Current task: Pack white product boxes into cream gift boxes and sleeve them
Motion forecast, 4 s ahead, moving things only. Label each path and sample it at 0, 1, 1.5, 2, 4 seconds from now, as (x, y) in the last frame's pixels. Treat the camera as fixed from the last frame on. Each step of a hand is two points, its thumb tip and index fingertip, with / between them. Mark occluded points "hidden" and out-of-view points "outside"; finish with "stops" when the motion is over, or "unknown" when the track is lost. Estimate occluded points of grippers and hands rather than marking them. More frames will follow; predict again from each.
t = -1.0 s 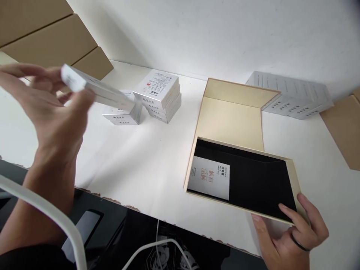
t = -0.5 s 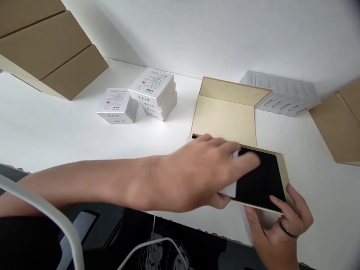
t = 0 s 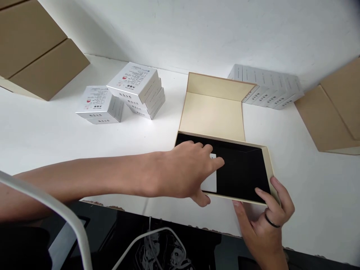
white printed product box: (204, 174) (194, 171) stops
white printed product box: (97, 101) (87, 98) (82, 96) (127, 118) (243, 178)

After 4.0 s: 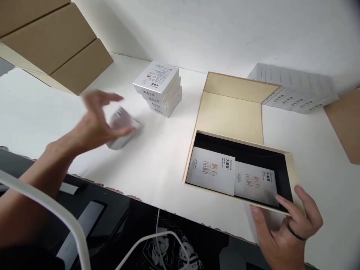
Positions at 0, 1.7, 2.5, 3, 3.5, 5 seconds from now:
white printed product box: (211, 170) hidden (218, 174) (221, 172) (223, 172) (214, 170)
white printed product box: hidden (239, 169) (253, 181) (257, 180) (257, 179) (269, 187)
right hand: (249, 202)/(276, 193) (255, 204)/(274, 192) (237, 199)/(240, 171) (241, 198)/(241, 171) (245, 196)/(242, 183) (273, 124)/(266, 117)

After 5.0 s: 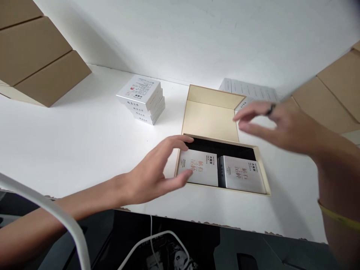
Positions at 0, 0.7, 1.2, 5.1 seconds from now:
tan and cream hinged gift box: (219, 144) (221, 147) (222, 165) (222, 165)
left hand: (189, 171)/(190, 154) (170, 169)/(168, 161) (171, 208)/(176, 154) (76, 81)/outside
right hand: (237, 126)/(234, 121) (245, 89)/(242, 95) (241, 231)/(238, 222) (197, 200)/(200, 197)

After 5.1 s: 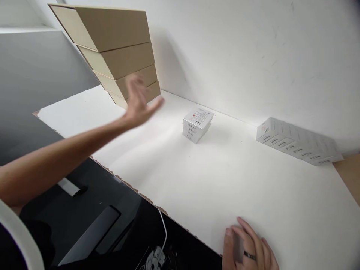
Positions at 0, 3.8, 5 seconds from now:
white printed product box: (196, 127) (195, 127) (203, 130)
white printed product box: (195, 133) (195, 132) (217, 136)
white printed product box: (193, 138) (199, 136) (202, 139)
left hand: (166, 103)/(142, 78) (194, 143)/(180, 124) (213, 184)/(212, 188)

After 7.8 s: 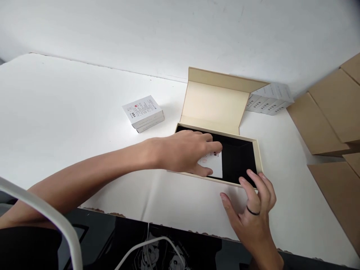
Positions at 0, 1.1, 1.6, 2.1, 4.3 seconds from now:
white printed product box: (205, 161) (189, 161) stops
white printed product box: (143, 110) (143, 110) (145, 109) (224, 148) (235, 170)
white printed product box: (148, 123) (148, 123) (148, 123) (148, 123) (203, 159)
left hand: (211, 171)/(218, 155) (178, 134)/(163, 98) (146, 124)/(125, 97) (203, 165)/(214, 129) (200, 188)/(193, 160)
right hand: (222, 192)/(238, 179) (224, 193)/(238, 180) (224, 192)/(238, 180) (225, 194)/(238, 180) (241, 210)/(269, 192)

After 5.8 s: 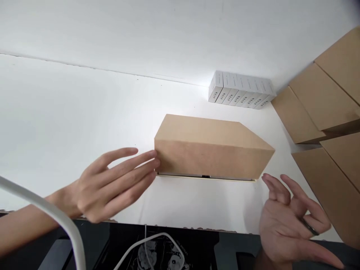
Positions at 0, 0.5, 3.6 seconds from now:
tan and cream hinged gift box: (209, 148) (210, 153) (39, 88)
row of white product boxes: (241, 90) (241, 90) (233, 87)
left hand: (146, 180)/(150, 187) (169, 193)/(170, 155) (111, 146)/(76, 121)
right hand: (337, 266)/(301, 199) (293, 248)/(278, 193) (208, 95)/(232, 88)

